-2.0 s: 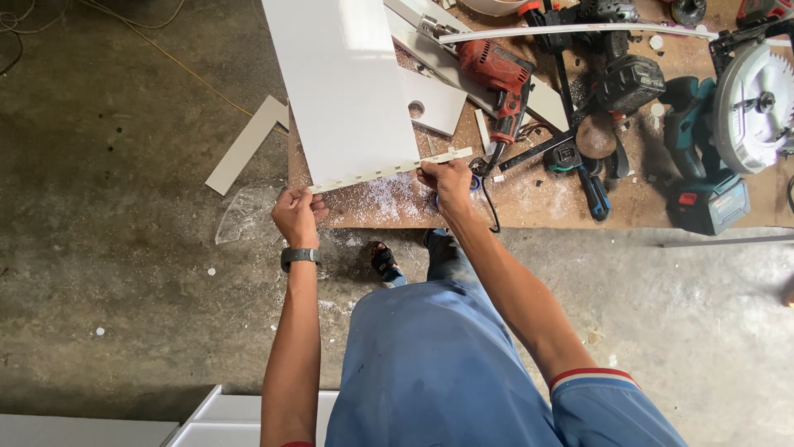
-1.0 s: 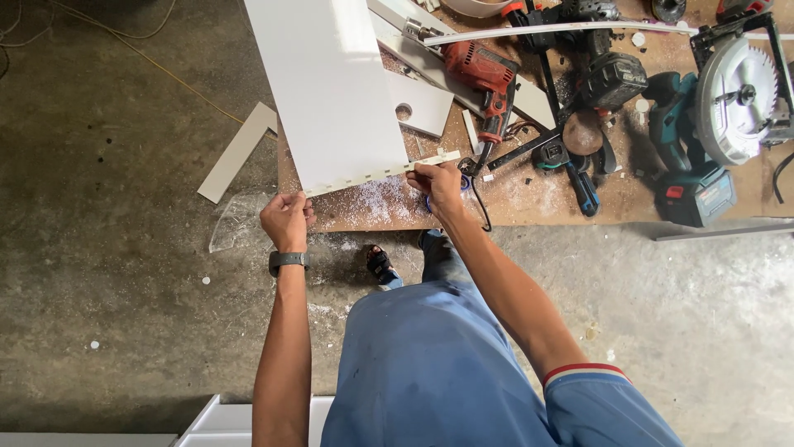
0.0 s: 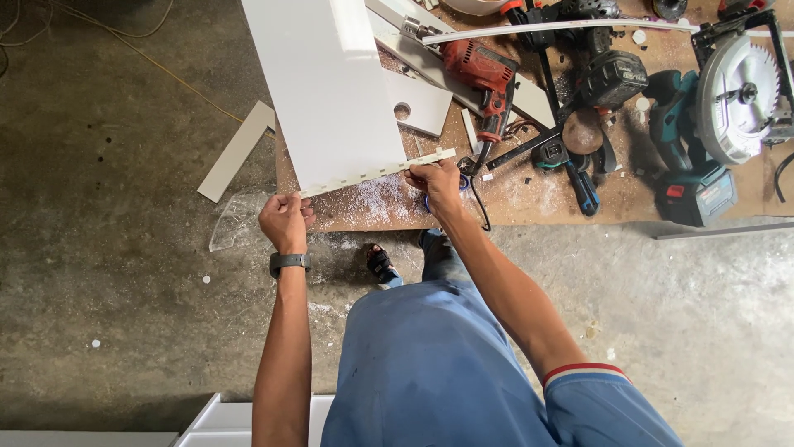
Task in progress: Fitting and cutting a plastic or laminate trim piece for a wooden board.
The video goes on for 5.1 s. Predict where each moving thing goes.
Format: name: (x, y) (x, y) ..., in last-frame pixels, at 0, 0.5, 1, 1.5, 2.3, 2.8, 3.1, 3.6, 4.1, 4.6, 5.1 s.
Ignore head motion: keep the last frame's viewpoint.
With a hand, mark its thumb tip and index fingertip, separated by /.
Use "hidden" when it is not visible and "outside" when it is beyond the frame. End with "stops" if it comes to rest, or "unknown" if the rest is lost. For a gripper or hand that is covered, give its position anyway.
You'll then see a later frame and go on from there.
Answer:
cream slotted plastic trim strip: (377, 174) (379, 172) (379, 173) (379, 172) (383, 174) (386, 174) (411, 174) (413, 170) (391, 173) (391, 176) (385, 179)
blue-handled scissors: (442, 191) (442, 191) (442, 191) (442, 191) (442, 191) (442, 191) (442, 191) (442, 191) (442, 191) (427, 195) (424, 197)
left hand: (296, 194)/(298, 197) (300, 194)/(300, 197) (299, 193)/(300, 197) (300, 192)/(300, 195) (304, 193)/(305, 194) (306, 194)/(306, 195) (335, 212)/(335, 210) (307, 220)/(301, 209) (316, 201)/(312, 188) stops
right hand: (414, 165)/(415, 164) (416, 164)/(418, 163) (416, 165)/(418, 163) (417, 164)/(424, 162) (418, 167)/(424, 163) (422, 166)/(429, 164) (441, 159)/(442, 158) (373, 168)/(376, 164) (354, 174)/(361, 170) (425, 170)/(421, 164) (418, 169)/(413, 166)

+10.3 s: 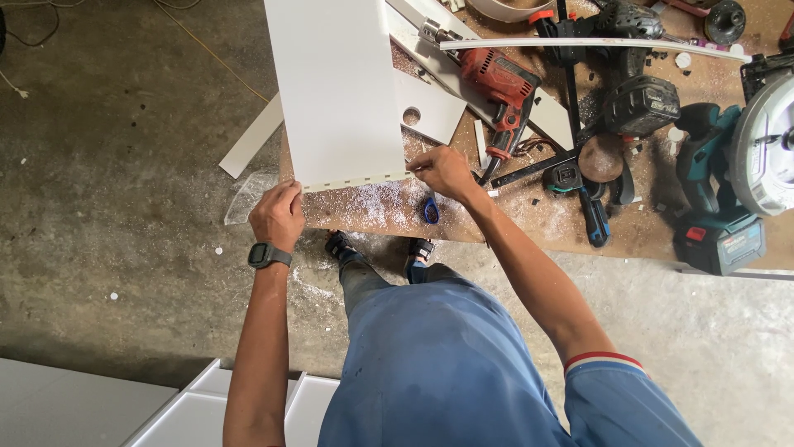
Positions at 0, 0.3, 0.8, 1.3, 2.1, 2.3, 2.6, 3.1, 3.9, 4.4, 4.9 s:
left hand: (298, 194)/(298, 184) (299, 193)/(300, 185) (298, 193)/(298, 184) (299, 193)/(299, 186) (299, 194)/(300, 186) (299, 193)/(299, 186) (296, 194)/(297, 185) (296, 196)/(297, 191) (296, 196)/(297, 189) (296, 195)/(297, 187) (336, 200)/(328, 184)

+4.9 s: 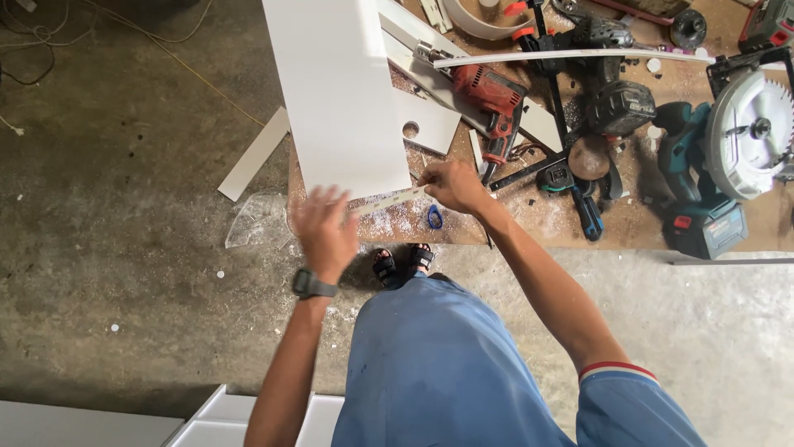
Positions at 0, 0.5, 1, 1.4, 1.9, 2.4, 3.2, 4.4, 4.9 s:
cream slotted plastic trim strip: (403, 195) (396, 195) (394, 183) (399, 195) (432, 226) (441, 239) (479, 204) (455, 215) (446, 214)
blue-handled scissors: (440, 196) (448, 201) (451, 201) (454, 213) (469, 247) (565, 236) (502, 277) (472, 262) (468, 261)
left hand: (357, 212)/(349, 196) (385, 213)/(389, 207) (385, 206)/(388, 189) (399, 202)/(401, 192) (423, 202)/(420, 190) (412, 228)/(414, 219) (444, 248)/(445, 250) (426, 240)/(425, 244) (418, 239)/(419, 242)
right hand: (427, 189)/(423, 183) (455, 220)/(462, 194) (455, 222)/(461, 207) (462, 237)/(469, 206) (473, 262)/(460, 254) (581, 268)/(550, 242) (513, 303)/(486, 281) (484, 282)/(467, 272) (473, 277)/(464, 271)

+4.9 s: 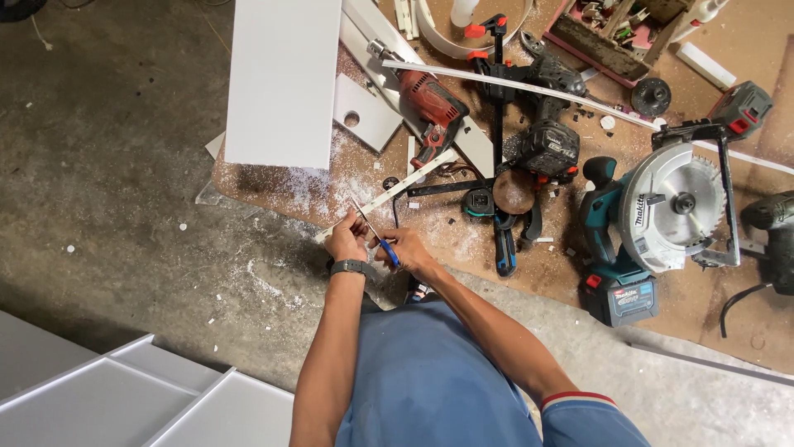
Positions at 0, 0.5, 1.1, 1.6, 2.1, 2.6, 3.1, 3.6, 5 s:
cream slotted plastic trim strip: (386, 195) (404, 176) (413, 181) (361, 194) (301, 220) (259, 199) (275, 187) (288, 174) (287, 174)
blue-handled scissors: (377, 237) (370, 219) (444, 234) (448, 230) (442, 222) stops
left hand: (352, 210)/(353, 214) (353, 201)/(354, 208) (379, 198)/(377, 214) (337, 232)/(342, 236) (315, 234)/(316, 231) (249, 212)/(249, 181) (237, 186)/(240, 181) (254, 173)/(244, 168) (250, 169)/(240, 165)
right hand: (377, 255)/(372, 247) (364, 232)/(370, 233) (429, 257)/(459, 242) (458, 254)/(465, 234) (345, 231)/(337, 244) (319, 199)/(321, 199) (324, 193)/(329, 186) (339, 174)/(344, 175) (328, 180)/(341, 167)

